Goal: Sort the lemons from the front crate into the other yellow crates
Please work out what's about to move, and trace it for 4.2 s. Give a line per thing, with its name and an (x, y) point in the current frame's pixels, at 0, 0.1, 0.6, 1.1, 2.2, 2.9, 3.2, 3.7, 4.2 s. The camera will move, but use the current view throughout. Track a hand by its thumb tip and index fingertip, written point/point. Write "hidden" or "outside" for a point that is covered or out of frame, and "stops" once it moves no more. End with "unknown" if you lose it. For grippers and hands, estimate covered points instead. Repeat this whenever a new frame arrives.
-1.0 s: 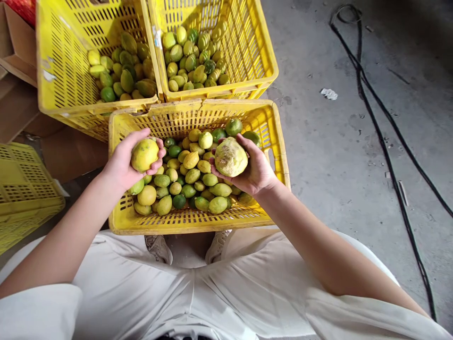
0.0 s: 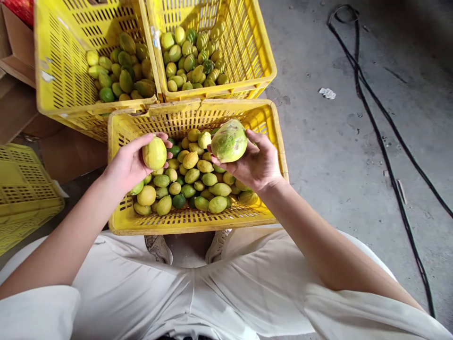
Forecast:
small yellow lemon: (154, 153) (155, 156) (158, 148) (155, 160) (167, 162) (165, 174) (178, 181) (180, 194) outside
large blemished green lemon: (229, 142) (237, 147) (232, 140) (228, 154) (220, 150) (215, 166) (171, 122) hidden hidden
left hand: (156, 134)/(164, 139) (162, 138)/(165, 142) (149, 143)/(160, 136) (170, 152)/(166, 149) (178, 149)/(174, 151) (168, 165)/(164, 163) (178, 172)/(177, 172) (184, 186)/(184, 185) outside
right hand: (243, 127)/(227, 125) (241, 125)/(225, 130) (243, 133)/(228, 124) (230, 133)/(219, 136) (229, 137)/(219, 131) (215, 151)/(214, 153) (189, 92)/(166, 109) (309, 61)/(265, 65) (347, 74)/(324, 76)

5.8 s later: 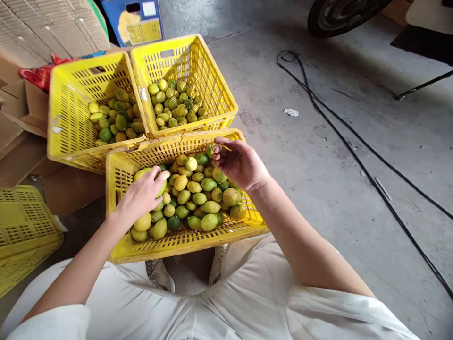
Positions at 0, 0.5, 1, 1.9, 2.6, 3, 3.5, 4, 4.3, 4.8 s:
smooth pale green lemon: (160, 185) (155, 176) (151, 177) (156, 185) (153, 193) (158, 193) (158, 201) (152, 198) (149, 198) (134, 192)
yellow lemon with green patches: hidden hidden hidden (204, 184) (201, 186) (201, 183) (204, 187) (208, 191) (205, 186) (216, 181)
left hand: (159, 193)/(166, 177) (156, 179)/(168, 178) (153, 187)/(154, 164) (166, 193)/(159, 175) (154, 179)/(158, 180) (156, 190)/(159, 172) (158, 181)/(159, 191) (156, 182)/(160, 189) (149, 183)/(156, 183) (148, 193)/(140, 176)
right hand: (220, 141)/(218, 142) (189, 195)/(173, 184) (194, 192)/(187, 187) (200, 196)/(207, 177) (197, 183)/(193, 175) (200, 174)/(196, 173) (200, 175)/(196, 178) (196, 179)/(199, 183) (200, 178)/(198, 176) (206, 175)/(213, 172)

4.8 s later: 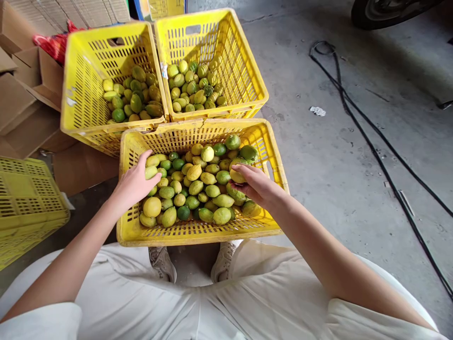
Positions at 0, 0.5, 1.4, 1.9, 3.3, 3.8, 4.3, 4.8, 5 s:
smooth pale green lemon: (149, 174) (157, 181) (156, 177) (156, 174) (151, 172) (159, 169) (156, 169) (160, 172) (170, 172)
yellow lemon with green patches: (239, 172) (240, 172) (237, 170) (244, 168) (245, 168) (230, 166) (236, 164) (229, 169) (228, 168)
left hand: (164, 176)/(156, 158) (175, 171)/(165, 169) (171, 167)/(163, 164) (159, 162)/(162, 160) (161, 154)/(154, 156) (157, 154)/(166, 152) (148, 157)/(162, 152) (157, 158)/(164, 155) (164, 167)/(172, 155)
right hand: (229, 164)/(235, 162) (226, 169)/(236, 164) (233, 163)/(232, 159) (233, 160)/(237, 158) (230, 164)/(238, 162) (231, 165)/(229, 157) (241, 162)/(234, 151) (224, 170)/(221, 157) (223, 174)/(220, 158)

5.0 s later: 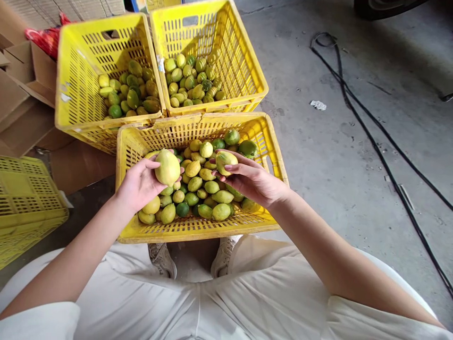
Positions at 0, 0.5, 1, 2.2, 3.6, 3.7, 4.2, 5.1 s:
yellow lemon with green patches: (226, 162) (222, 162) (234, 161) (230, 171) (228, 165) (225, 166) (234, 171) (226, 168)
left hand: (161, 162)/(169, 150) (163, 152)/(164, 150) (161, 144)/(166, 153) (166, 147)/(162, 155) (175, 159)/(178, 158) (179, 159)/(178, 162) (167, 150)/(162, 156) (172, 155)/(165, 155)
right hand: (222, 168)/(218, 152) (226, 160)/(217, 146) (236, 141)/(224, 159) (224, 157)/(222, 161) (225, 158)/(220, 151) (219, 161)/(223, 154) (219, 158)/(223, 168) (217, 162)/(222, 169)

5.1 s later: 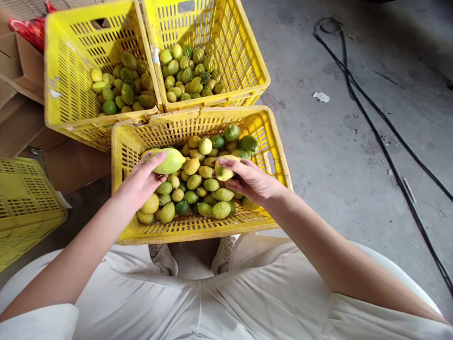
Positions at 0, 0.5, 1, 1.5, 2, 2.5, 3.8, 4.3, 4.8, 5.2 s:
smooth pale green lemon: (168, 161) (153, 174) (165, 165) (166, 163) (166, 175) (164, 167) (169, 169) (165, 165) (163, 180) (170, 167)
yellow lemon with green patches: (226, 167) (232, 173) (220, 166) (227, 161) (235, 165) (231, 160) (232, 151) (233, 154) (230, 166) (219, 162)
left hand: (168, 154)/(161, 154) (158, 155)/(157, 156) (164, 153)/(163, 151) (153, 151)/(165, 146) (163, 154)/(171, 155) (162, 150)/(168, 150) (156, 156)/(169, 149) (145, 140)/(170, 145) (173, 163)/(166, 161) (161, 152)/(174, 150)
right hand: (216, 161)/(221, 167) (218, 170)/(222, 166) (221, 155)/(217, 156) (230, 154)/(224, 149) (226, 150)/(226, 155) (220, 159)/(223, 152) (237, 144)/(231, 141) (238, 137)/(232, 143) (221, 156)/(227, 153) (222, 161)/(215, 148)

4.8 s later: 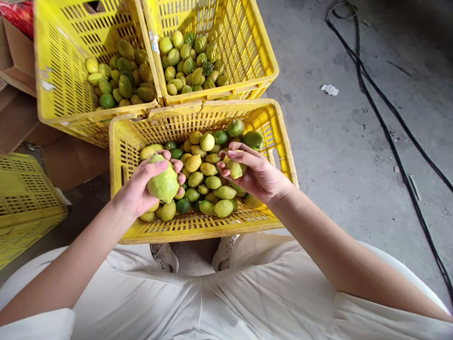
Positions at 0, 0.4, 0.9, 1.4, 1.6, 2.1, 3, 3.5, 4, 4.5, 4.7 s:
smooth pale green lemon: (163, 180) (171, 166) (159, 171) (155, 183) (163, 171) (154, 180) (165, 181) (166, 178) (159, 163) (133, 90) hidden
yellow lemon with green patches: (235, 164) (223, 160) (233, 163) (239, 161) (243, 163) (239, 163) (220, 165) (207, 73) hidden hidden hidden
left hand: (174, 162)/(166, 159) (161, 150)/(175, 148) (152, 146)/(167, 150) (162, 158)/(160, 160) (149, 149)/(163, 148) (160, 154)/(161, 157) (174, 167)/(171, 170) (170, 166)/(171, 168) (158, 154)/(158, 151) outside/(65, 70) (82, 101)/(114, 99)
right hand: (225, 154)/(231, 150) (227, 159)/(219, 145) (224, 161)/(226, 148) (224, 159)/(221, 152) (235, 141)/(235, 151) (225, 158)/(227, 151) (219, 157)/(217, 156) (257, 94)/(248, 94) (240, 134)/(258, 141) (240, 136)/(256, 141) (240, 139)/(253, 142)

